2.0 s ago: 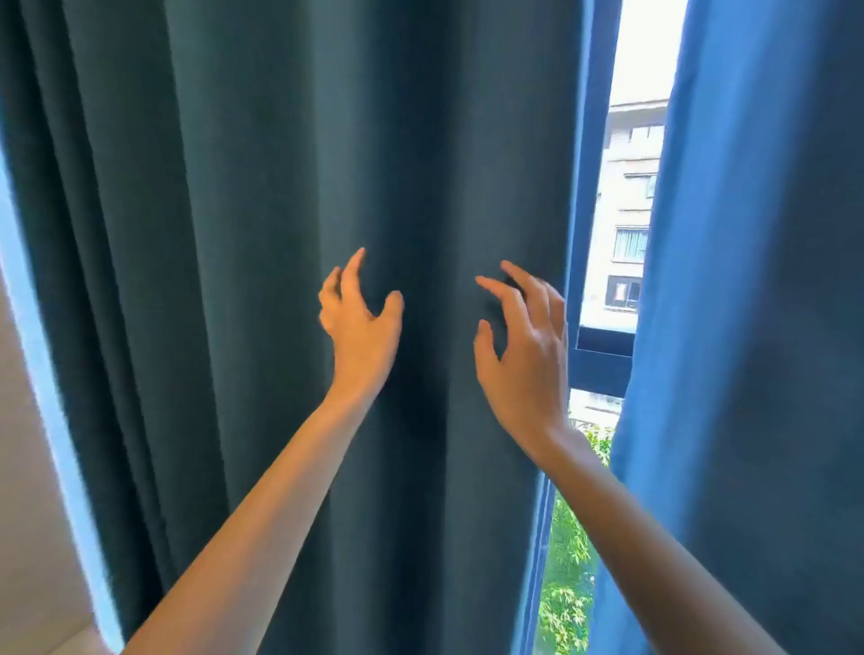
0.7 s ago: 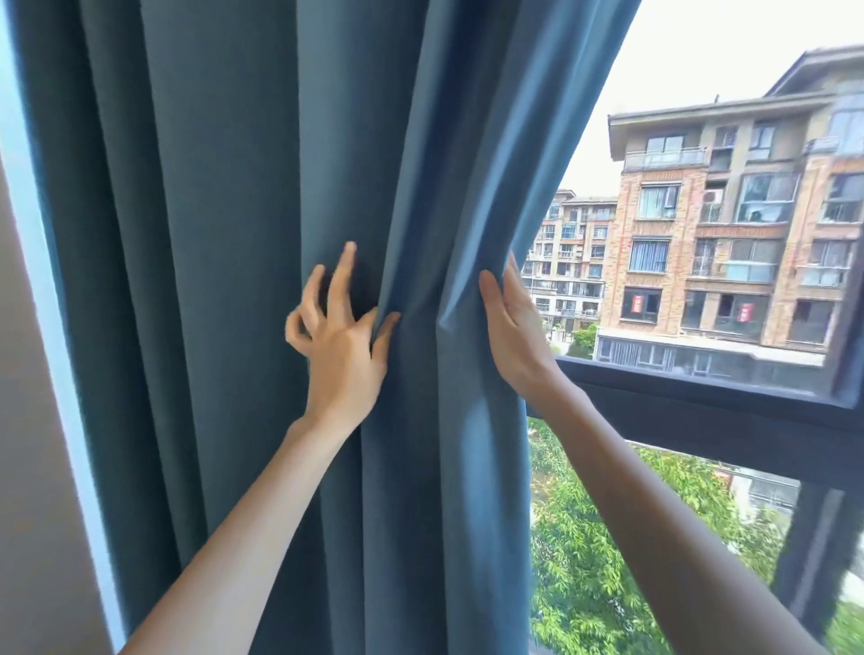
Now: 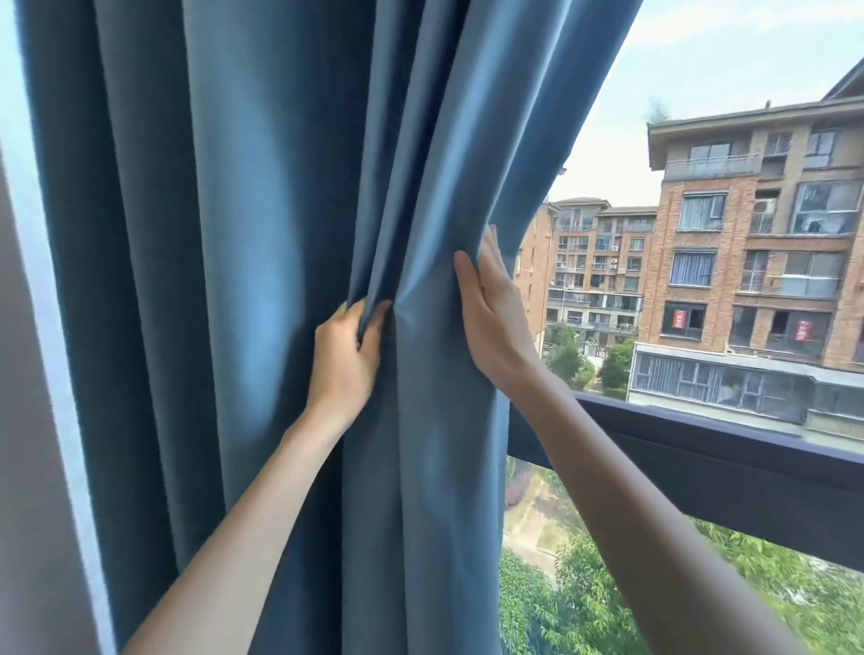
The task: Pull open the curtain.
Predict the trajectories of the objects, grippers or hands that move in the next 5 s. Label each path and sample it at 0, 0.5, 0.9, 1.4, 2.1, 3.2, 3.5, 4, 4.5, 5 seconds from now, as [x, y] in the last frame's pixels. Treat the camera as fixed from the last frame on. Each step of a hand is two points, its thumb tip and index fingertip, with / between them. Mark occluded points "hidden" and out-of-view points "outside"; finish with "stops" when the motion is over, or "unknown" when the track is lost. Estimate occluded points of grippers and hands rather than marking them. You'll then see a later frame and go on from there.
blue curtain panel: [304, 311] [180, 279] [126, 273] [119, 266] [128, 278] [174, 176] [168, 139] [156, 137] [126, 150] [131, 162]
left hand: [380, 300]/[388, 334] [248, 280]/[268, 276] [177, 283]/[198, 290] [141, 287]/[153, 275] [137, 285]/[138, 276] [164, 131]/[167, 164] [189, 107]/[194, 132] [90, 80]/[84, 84] [58, 98]/[58, 95] [81, 119]/[73, 109]
right hand: [461, 256]/[467, 206] [295, 240]/[286, 202] [210, 240]/[199, 209] [158, 246]/[137, 217] [161, 246]/[130, 229] [218, 92]/[220, 52] [196, 50]/[223, 1] [178, 59]/[194, 7] [136, 65]/[130, 26] [153, 103]/[148, 56]

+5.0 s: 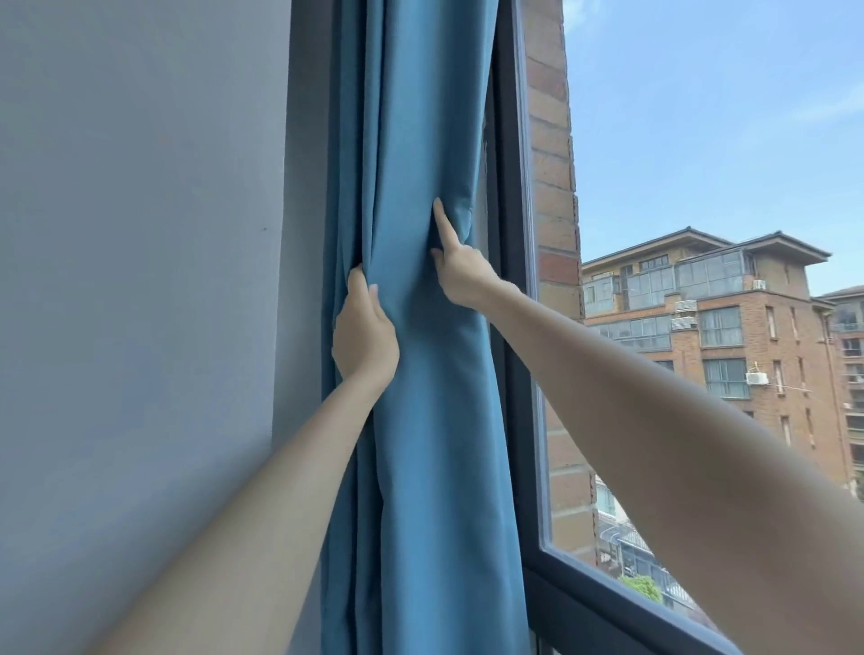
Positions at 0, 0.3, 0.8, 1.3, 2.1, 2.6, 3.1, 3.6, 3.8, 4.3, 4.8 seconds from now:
blue curtain panel: [412, 324] [440, 338] [529, 578] hidden hidden hidden hidden hidden hidden hidden hidden
left hand: [367, 283]/[361, 274] [395, 314]/[370, 276] [437, 392]/[483, 275] unknown
right hand: [436, 251]/[436, 203] [471, 283]/[476, 226] [639, 341]/[596, 264] unknown

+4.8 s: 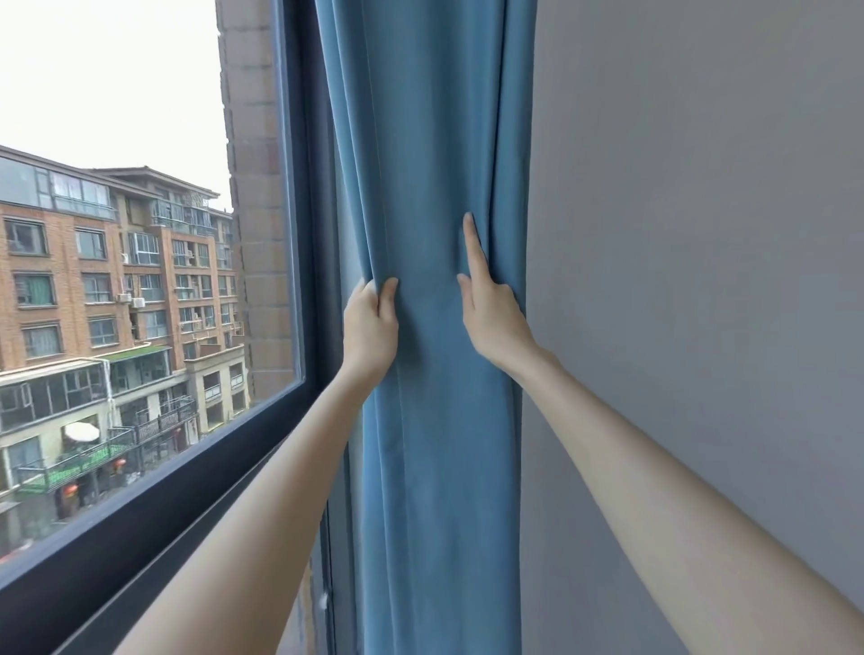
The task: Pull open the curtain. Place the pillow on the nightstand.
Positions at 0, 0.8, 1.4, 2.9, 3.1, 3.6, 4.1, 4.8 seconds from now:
blue curtain panel: [439, 324] [456, 304] [453, 259] [434, 261] [433, 313] [436, 430] stops
left hand: [388, 278]/[398, 300] [413, 305]/[421, 304] [416, 197]/[379, 171] [417, 262]/[407, 224] [407, 353]/[413, 311] [418, 431]/[430, 390] [521, 448]/[532, 406] unknown
right hand: [464, 277]/[470, 214] [458, 289]/[459, 256] [452, 236]/[453, 194] [448, 257]/[453, 219] [453, 341]/[451, 301] [490, 418]/[472, 397] [636, 457]/[593, 436] unknown

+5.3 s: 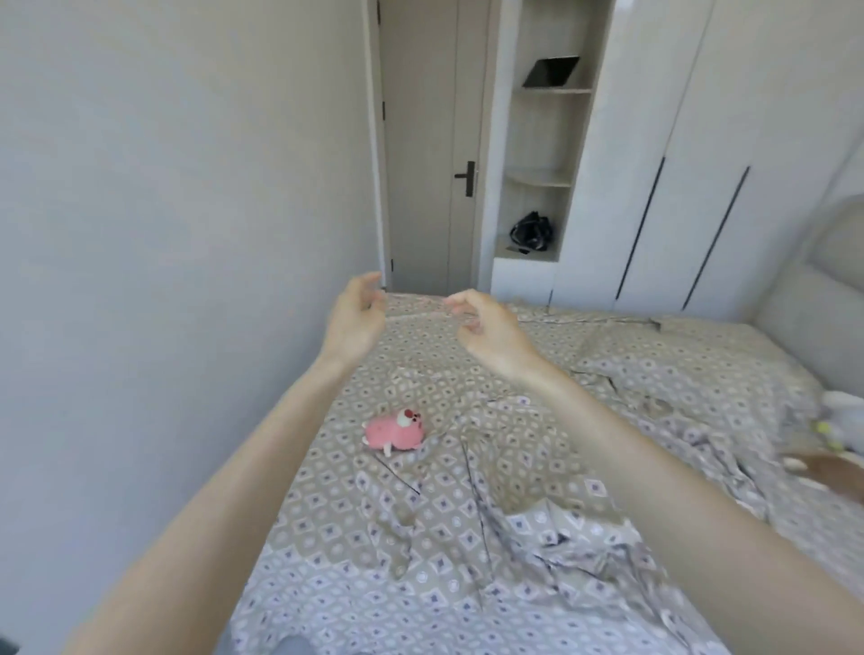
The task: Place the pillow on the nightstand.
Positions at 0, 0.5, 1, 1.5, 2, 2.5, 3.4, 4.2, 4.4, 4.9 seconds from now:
beige diamond-patterned pillow: [682, 375] [682, 375] [682, 375] [682, 375] [682, 375] [682, 375] [702, 387] [718, 366] [751, 371] [818, 426]
left hand: [378, 296]/[379, 276] [663, 333]/[672, 317] outside outside [840, 345]/[833, 340] [786, 370]/[779, 367] [747, 408]/[741, 406] [780, 367]/[762, 351] [796, 352]/[764, 334] [816, 370]/[819, 395]
right hand: [466, 329]/[443, 306] [771, 413]/[751, 380] outside outside outside [842, 425]/[829, 426] [745, 445]/[761, 455] [819, 368]/[812, 353] [858, 342]/[860, 329] outside

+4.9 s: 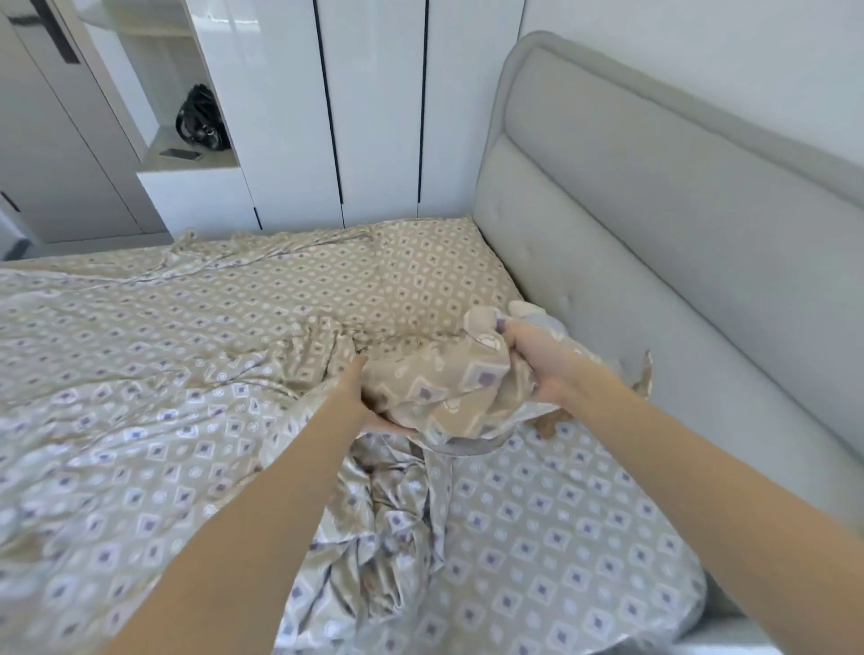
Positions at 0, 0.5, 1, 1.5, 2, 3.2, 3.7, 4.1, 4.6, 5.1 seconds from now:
beige diamond-patterned pillow: [439, 389] [460, 462] [584, 514] outside outside outside outside outside outside outside
left hand: [378, 353]/[394, 384] [440, 438]/[439, 437] [547, 481]/[583, 519] outside outside outside outside outside outside outside
right hand: [491, 363]/[495, 343] [506, 543]/[514, 542] [721, 512]/[726, 527] outside unknown

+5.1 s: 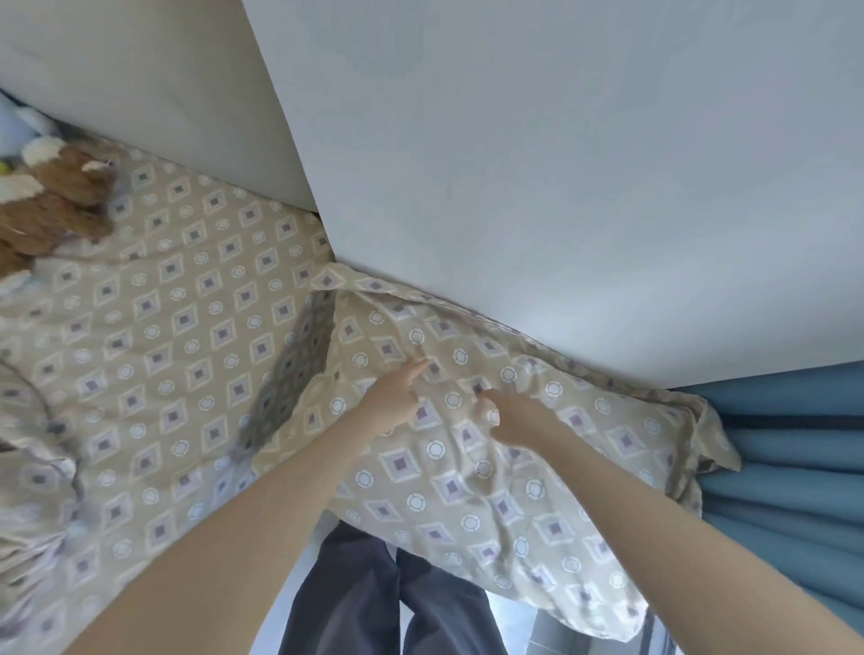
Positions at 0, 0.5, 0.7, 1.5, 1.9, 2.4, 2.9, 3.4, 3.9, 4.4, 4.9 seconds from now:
left hand: [407, 393]/[431, 355] [279, 318]/[295, 291] [36, 311]/[55, 246] unknown
right hand: [503, 428]/[478, 392] [430, 306]/[404, 288] [319, 256]/[296, 248] unknown

